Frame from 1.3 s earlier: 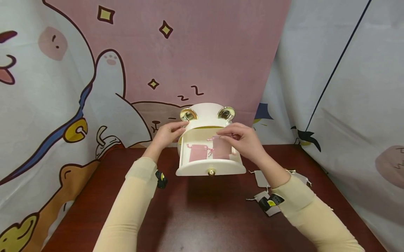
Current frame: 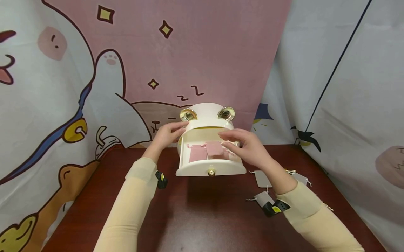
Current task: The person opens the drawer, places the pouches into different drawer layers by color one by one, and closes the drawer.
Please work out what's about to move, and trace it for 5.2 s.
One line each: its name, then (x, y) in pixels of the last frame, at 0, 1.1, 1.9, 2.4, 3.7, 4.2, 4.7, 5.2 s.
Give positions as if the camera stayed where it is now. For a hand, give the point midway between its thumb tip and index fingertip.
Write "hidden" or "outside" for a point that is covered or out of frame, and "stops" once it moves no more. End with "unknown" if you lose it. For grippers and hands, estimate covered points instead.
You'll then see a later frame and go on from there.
white arched drawer with gold knob: (211, 160) (211, 160) (211, 160) (210, 161) (207, 143) (207, 138) stops
right hand: (226, 140) (228, 173) (219, 178) (215, 177) (213, 149) (212, 141) (212, 139) (212, 144)

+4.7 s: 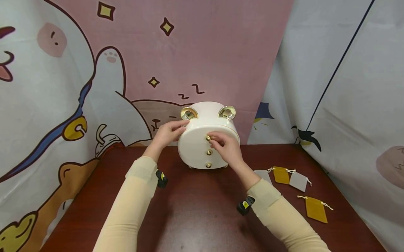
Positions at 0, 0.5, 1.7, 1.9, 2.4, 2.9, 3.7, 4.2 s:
white rectangular drawer with gold knob: (207, 152) (207, 152) (207, 152) (208, 152) (208, 153) (209, 157) (210, 164) (210, 167)
right hand: (213, 138) (213, 143) (213, 154) (211, 154) (211, 156) (211, 166) (212, 179) (213, 183)

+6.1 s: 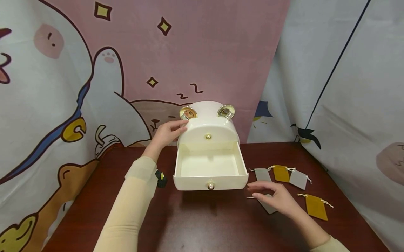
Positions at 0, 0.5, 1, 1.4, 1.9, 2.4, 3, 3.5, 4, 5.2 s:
gray drawstring pouch: (268, 204) (268, 204) (268, 204) (269, 202) (268, 203) (266, 189) (265, 171) (257, 159) (236, 154) (203, 168)
right hand: (255, 191) (264, 189) (264, 192) (265, 193) (265, 193) (269, 178) (270, 162) (264, 150) (242, 144) (210, 146)

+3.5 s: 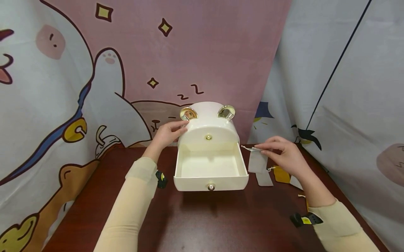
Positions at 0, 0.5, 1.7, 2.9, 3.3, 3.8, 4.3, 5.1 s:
gray drawstring pouch: (258, 160) (237, 155) (203, 169) stops
right hand: (264, 151) (242, 144) (211, 147) (257, 159) (263, 163) (265, 168) (265, 170) (265, 172)

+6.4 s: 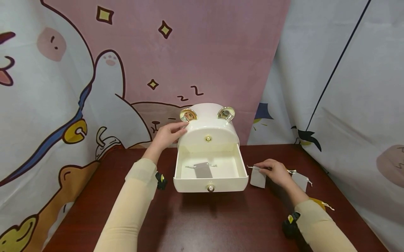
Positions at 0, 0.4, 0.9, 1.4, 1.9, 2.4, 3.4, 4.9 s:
gray drawstring pouch: (258, 178) (260, 166) (258, 153) (244, 154) (229, 162) (224, 166) (222, 170) (222, 170)
right hand: (262, 169) (266, 157) (264, 142) (249, 144) (233, 153) (227, 157) (249, 155) (297, 167)

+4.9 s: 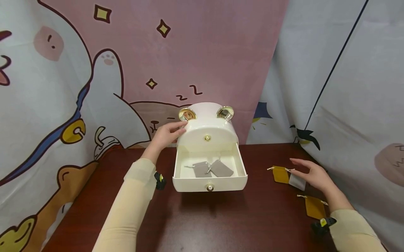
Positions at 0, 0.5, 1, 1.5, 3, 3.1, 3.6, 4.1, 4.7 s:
gray drawstring pouch: (297, 181) (297, 181) (297, 181) (298, 181) (300, 177) (300, 175) (288, 169) (271, 162) (252, 153)
right hand: (296, 166) (303, 171) (304, 175) (305, 176) (310, 169) (310, 167) (298, 160) (279, 152) (260, 142)

